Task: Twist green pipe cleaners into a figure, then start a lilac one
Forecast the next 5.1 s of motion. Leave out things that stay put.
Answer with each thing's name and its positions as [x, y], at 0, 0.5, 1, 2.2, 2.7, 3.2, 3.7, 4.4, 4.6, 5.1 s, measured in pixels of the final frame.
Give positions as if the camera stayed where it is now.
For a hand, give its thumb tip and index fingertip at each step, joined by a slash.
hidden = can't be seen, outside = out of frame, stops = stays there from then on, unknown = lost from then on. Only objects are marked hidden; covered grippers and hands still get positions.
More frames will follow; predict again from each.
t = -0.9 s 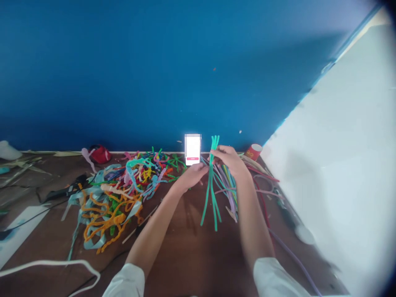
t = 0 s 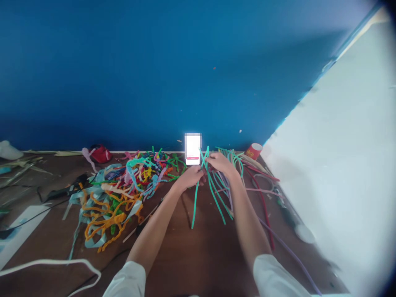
green pipe cleaner: [197, 186] [191, 174] [187, 182] [191, 156] [190, 156] [191, 153] [185, 153] [194, 153] stops
green pipe cleaner: [211, 186] [210, 188] [205, 179] [188, 154] [191, 154] [192, 154] [185, 152] [193, 154] stops
left hand: [206, 171]/[206, 176] [200, 164]/[199, 170] [203, 177]/[204, 178] [197, 154]/[200, 157] [195, 154]/[194, 157] [195, 152]/[193, 157] [189, 150]/[187, 156] [197, 154]/[195, 157] stops
right hand: [205, 160]/[210, 163] [206, 155]/[209, 159] [200, 154]/[205, 159] [195, 154]/[195, 157] [200, 155]/[200, 160] [200, 155]/[200, 161] [220, 144]/[213, 143] [202, 154]/[195, 154] [202, 154]/[195, 154] [200, 154]/[193, 152]

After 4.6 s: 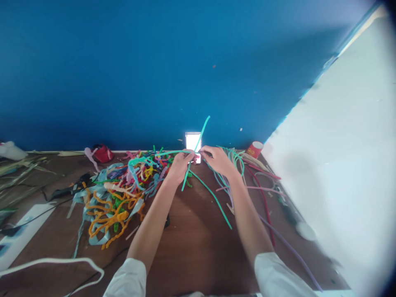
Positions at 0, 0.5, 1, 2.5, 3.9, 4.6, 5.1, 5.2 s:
right hand: [203, 152]/[196, 153] [201, 152]/[194, 150] [199, 155]/[195, 152] [202, 153]/[195, 153] [201, 151]/[196, 155] [198, 152]/[196, 155] [195, 156]/[198, 159] [196, 155]/[199, 158]

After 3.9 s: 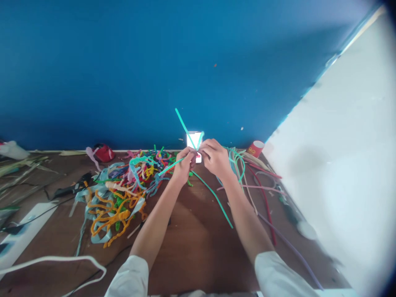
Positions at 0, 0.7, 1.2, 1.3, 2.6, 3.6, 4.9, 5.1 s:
green pipe cleaner: [192, 154] [193, 154] [193, 156] [193, 155] [197, 151] [204, 150] stops
right hand: [202, 150]/[197, 154] [200, 151]/[197, 155] [196, 156]/[199, 159] [197, 154]/[200, 157] [199, 155]/[198, 144] [200, 151]/[202, 154] [200, 148]/[201, 152] [200, 150]/[200, 151]

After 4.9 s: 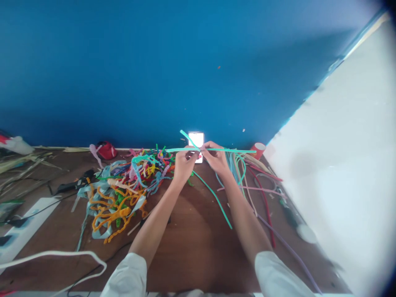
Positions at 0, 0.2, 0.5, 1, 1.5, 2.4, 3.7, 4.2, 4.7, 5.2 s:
left hand: [198, 152]/[199, 154] [199, 151]/[199, 151] [197, 151]/[198, 151] [195, 151]/[197, 152] [195, 152]/[201, 154] [199, 148]/[198, 153] [198, 152]/[200, 155] [198, 151]/[199, 151] [195, 147]/[196, 151] [203, 157]/[199, 146]

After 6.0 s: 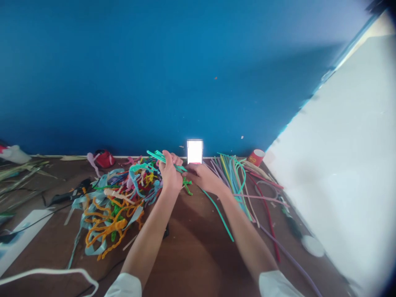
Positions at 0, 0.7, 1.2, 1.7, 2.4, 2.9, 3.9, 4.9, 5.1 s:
green pipe cleaner: [170, 163] [186, 161] [197, 165] [201, 165] [201, 167] [194, 176] [186, 156] [189, 154] [190, 154]
green pipe cleaner: [172, 163] [187, 166] [198, 165] [203, 164] [203, 167] [195, 175] [188, 155] [191, 153] [191, 153]
green pipe cleaner: [215, 205] [215, 205] [215, 205] [215, 205] [215, 205] [215, 205] [214, 203] [223, 176] [217, 164]
left hand: [164, 147]/[171, 162] [182, 155]/[178, 161] [199, 169]/[201, 169] [202, 168]/[201, 175] [201, 170]/[195, 180] [202, 166]/[201, 174] [189, 155]/[189, 165] unknown
right hand: [184, 173]/[189, 179] [200, 164]/[205, 173] [202, 161]/[201, 168] [208, 155]/[210, 163] [201, 169]/[198, 167] [201, 167]/[200, 171] [196, 176]/[196, 177] [212, 155]/[208, 157] [208, 154]/[206, 158]

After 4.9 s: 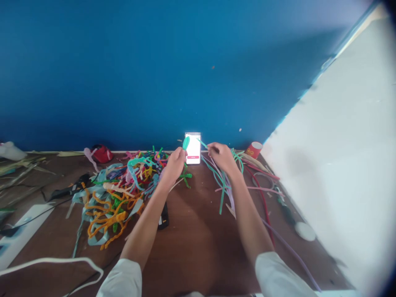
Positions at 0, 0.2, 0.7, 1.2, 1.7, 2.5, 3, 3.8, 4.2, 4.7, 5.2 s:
green pipe cleaner: [187, 147] [187, 147] [190, 147] [192, 148] [195, 151] [195, 149] [199, 147] [196, 146] [199, 148] [199, 148] [201, 151]
green pipe cleaner: [188, 146] [188, 146] [191, 147] [194, 148] [196, 151] [196, 149] [201, 147] [197, 146] [200, 148] [200, 148] [202, 151]
green pipe cleaner: [221, 168] [214, 157] [212, 164] [210, 163] [210, 163] [207, 162] [208, 161] [205, 159] [207, 166] [210, 167] [207, 159]
right hand: [210, 148]/[206, 150] [206, 146]/[204, 151] [196, 155]/[193, 157] [196, 155]/[195, 160] [196, 156]/[195, 161] [195, 152]/[196, 157] [197, 149]/[197, 155] [194, 150]/[192, 152] [195, 150]/[196, 154] [196, 153]/[194, 156] [200, 152]/[196, 152]

